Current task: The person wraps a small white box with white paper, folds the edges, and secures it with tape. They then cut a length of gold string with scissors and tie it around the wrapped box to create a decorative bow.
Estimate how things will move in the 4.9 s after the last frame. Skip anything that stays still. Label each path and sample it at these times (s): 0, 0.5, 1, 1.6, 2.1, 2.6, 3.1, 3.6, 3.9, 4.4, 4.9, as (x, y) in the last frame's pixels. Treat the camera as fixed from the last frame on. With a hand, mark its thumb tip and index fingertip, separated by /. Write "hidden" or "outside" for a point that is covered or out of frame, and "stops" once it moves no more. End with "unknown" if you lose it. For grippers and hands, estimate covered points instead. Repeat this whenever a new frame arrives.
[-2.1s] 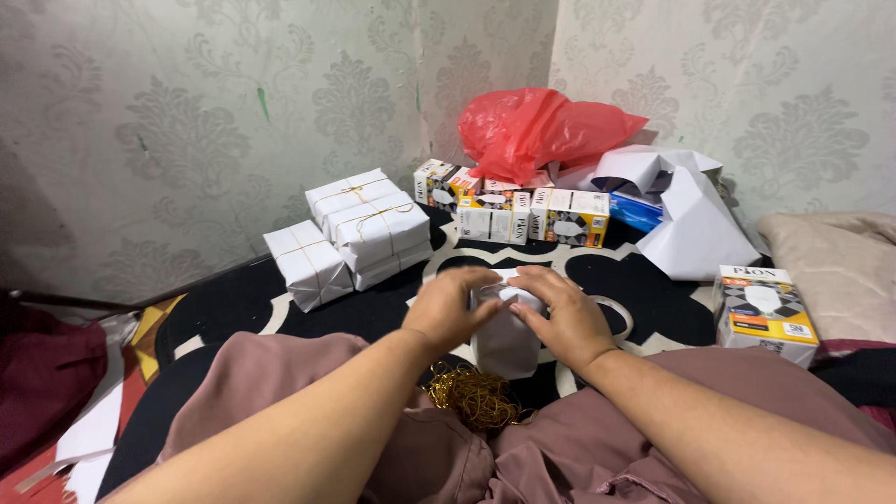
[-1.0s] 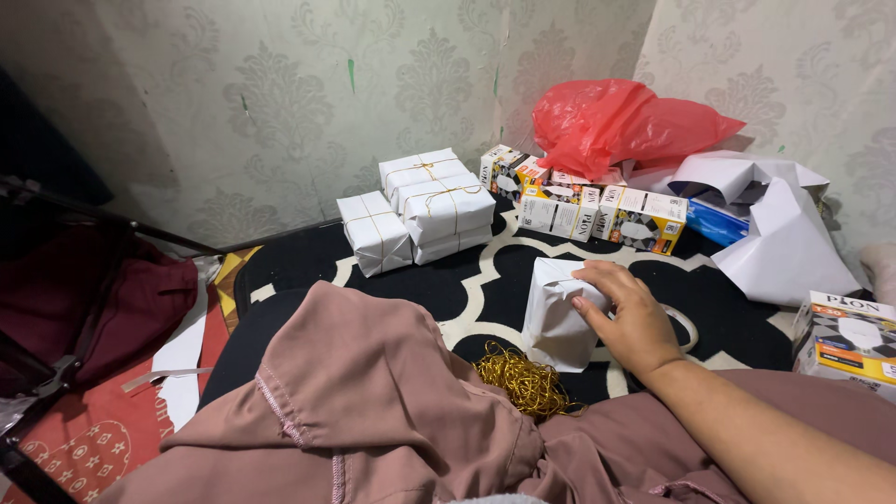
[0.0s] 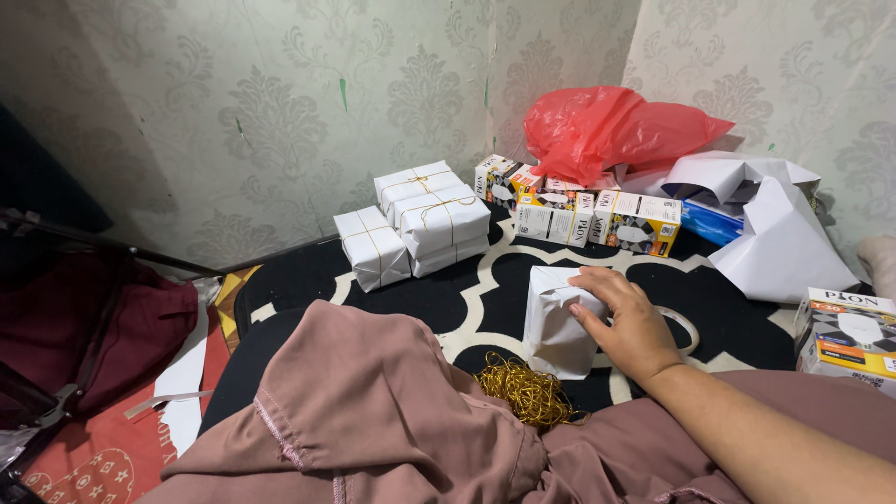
left hand: (442, 407)/(433, 372) (449, 396)/(445, 364) (396, 217)/(402, 210) (572, 248)/(565, 257) (568, 272)/(559, 277) (573, 267)/(563, 280) (571, 285)/(555, 281) (569, 282)/(557, 280) (565, 283)/(556, 283) (566, 276)/(564, 276) (571, 280)/(572, 282)
right hand: (574, 311)/(574, 282) (574, 310)/(573, 282) (574, 310)/(573, 282) (595, 280)/(575, 275) (591, 280)/(583, 280) (575, 292)/(579, 306) (586, 278)/(579, 305) (608, 273)/(591, 291) (592, 278)/(585, 284) (572, 292)/(571, 295) (569, 292)/(569, 296)

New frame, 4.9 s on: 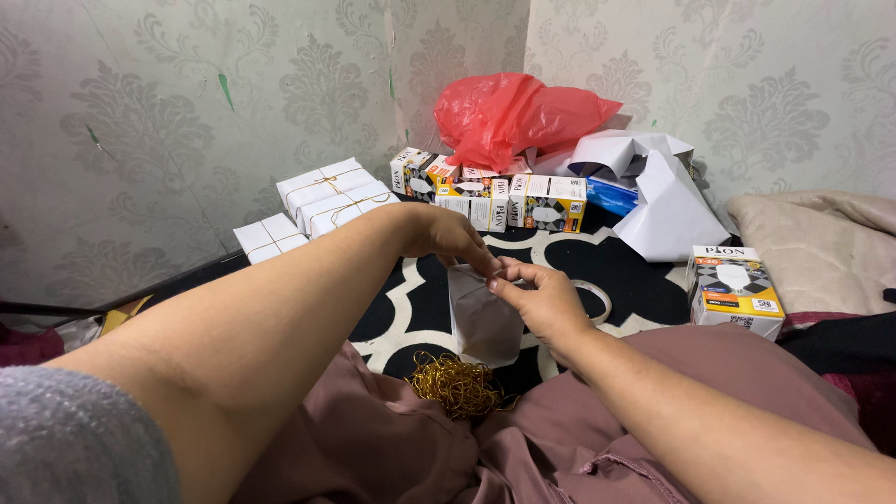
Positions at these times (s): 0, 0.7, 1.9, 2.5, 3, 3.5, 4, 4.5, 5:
small box wrapped in white paper: (486, 314) (488, 314) (486, 316) (485, 315) (488, 315) (487, 316) (486, 319) (486, 319) (476, 297)
left hand: (492, 272)/(496, 273) (494, 272)/(488, 270) (485, 276)/(481, 270) (486, 276)/(483, 275) (492, 280)/(494, 281) (490, 285)/(489, 281) (484, 298)/(484, 286) (489, 318)/(483, 283) (472, 289)/(451, 253)
right hand: (492, 284)/(493, 288) (495, 284)/(491, 294) (487, 279)/(501, 274) (482, 285)/(512, 278) (487, 285)/(520, 281) (489, 295)/(517, 287) (484, 297)/(502, 294) (506, 311)/(497, 275) (532, 289)/(555, 241)

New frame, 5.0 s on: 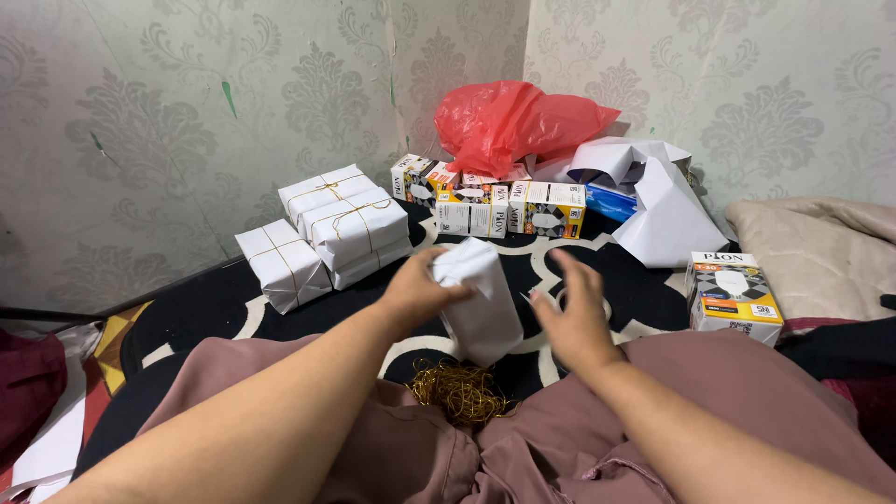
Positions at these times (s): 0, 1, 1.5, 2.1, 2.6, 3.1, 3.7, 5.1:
small box wrapped in white paper: (477, 301) (499, 299) (497, 331) (498, 326) (496, 321) (489, 313) (495, 315) (499, 287)
left hand: (473, 293)/(453, 256) (498, 316)/(465, 239) (497, 305)/(490, 277) (495, 282)/(486, 271) (487, 269)/(475, 267) (490, 255)/(475, 258) (478, 256)/(470, 263) (509, 319)/(468, 236)
right hand: (533, 293)/(556, 245) (510, 317)/(535, 256) (509, 303)/(525, 266) (531, 287)/(556, 239) (533, 290)/(523, 268) (485, 282)/(490, 248) (490, 307)/(505, 283) (515, 269)/(521, 261)

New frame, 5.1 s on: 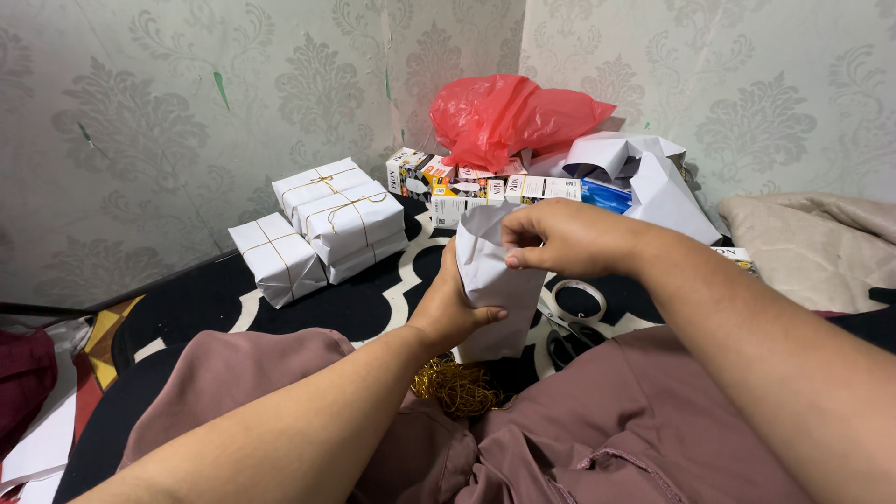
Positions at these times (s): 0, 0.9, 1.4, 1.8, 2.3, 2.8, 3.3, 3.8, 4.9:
small box wrapped in white paper: (497, 283) (506, 303) (490, 286) (496, 293) stops
left hand: (507, 315)/(466, 232) (512, 329)/(484, 242) (500, 298)/(466, 258) (504, 315)/(478, 267) (484, 287)/(477, 264) (475, 291)/(454, 258) (460, 266)/(461, 252) (441, 251)/(467, 262) (475, 270)/(482, 280)
right hand: (513, 265)/(519, 257) (474, 274)/(500, 267) (489, 337)/(481, 273) (505, 341)/(486, 268) (499, 349)/(491, 280) (500, 348)/(488, 276) (505, 340)/(480, 274) (491, 348)/(475, 276) (485, 336)/(490, 280)

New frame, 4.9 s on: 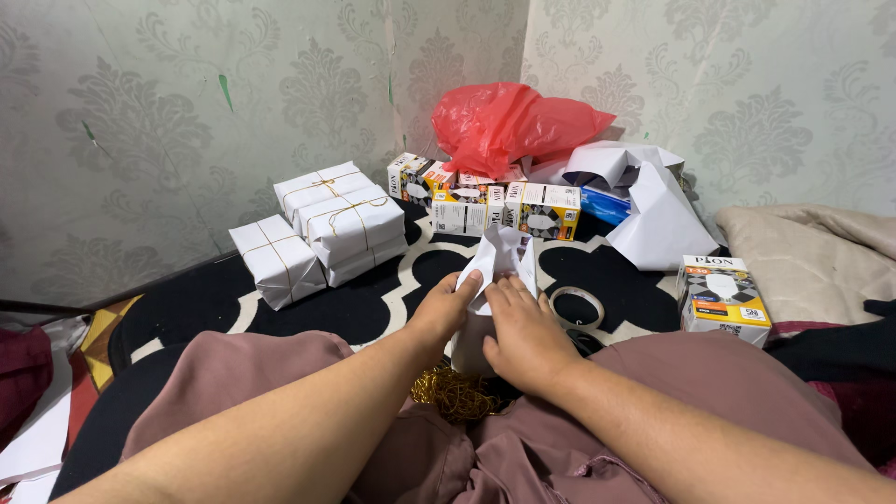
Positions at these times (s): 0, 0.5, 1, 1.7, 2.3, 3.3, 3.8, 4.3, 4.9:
left hand: (477, 274)/(483, 284) (476, 278)/(480, 282) (488, 283)/(472, 277) (487, 287)/(500, 267) stops
right hand: (486, 340)/(492, 284) (477, 314)/(482, 265) (492, 267)/(488, 266) (511, 266)/(545, 203) (520, 274)/(519, 286) (517, 289)/(516, 261) (521, 290)/(523, 260) (525, 289)/(535, 302) (513, 278)/(511, 256)

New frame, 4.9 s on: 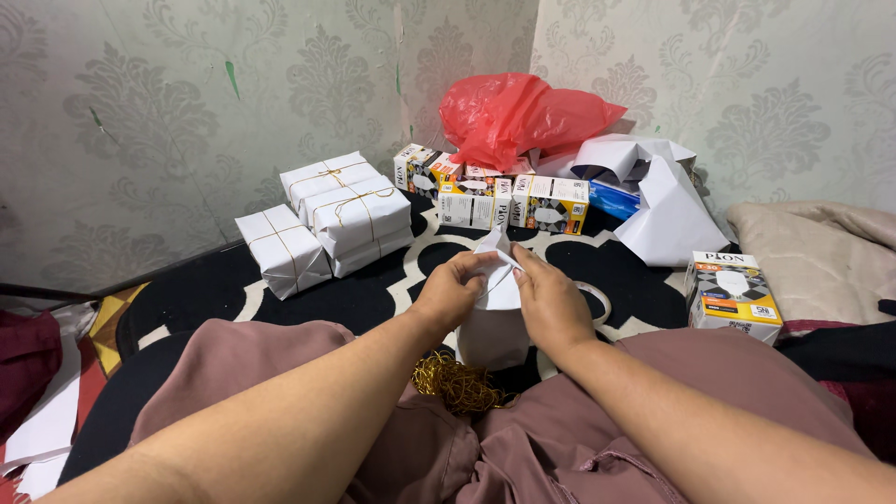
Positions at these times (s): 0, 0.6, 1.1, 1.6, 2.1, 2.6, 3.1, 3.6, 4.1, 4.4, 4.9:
left hand: (485, 280)/(500, 260) (482, 278)/(483, 251) (488, 271)/(486, 255) (489, 273)/(493, 270) (486, 273)/(489, 269) (506, 316)/(492, 265) (516, 319)/(501, 280) (506, 315)/(495, 292) (487, 281)/(479, 244) (279, 142)/(257, 107) (379, 437)/(364, 418)
right hand: (517, 271)/(515, 250) (505, 283)/(496, 257) (499, 297)/(490, 276) (513, 282)/(504, 271) (503, 272)/(501, 267) (514, 274)/(510, 270) (520, 283)/(511, 274) (517, 311)/(502, 292) (516, 318)/(501, 294) (516, 318)/(502, 296) (523, 317)/(510, 296)

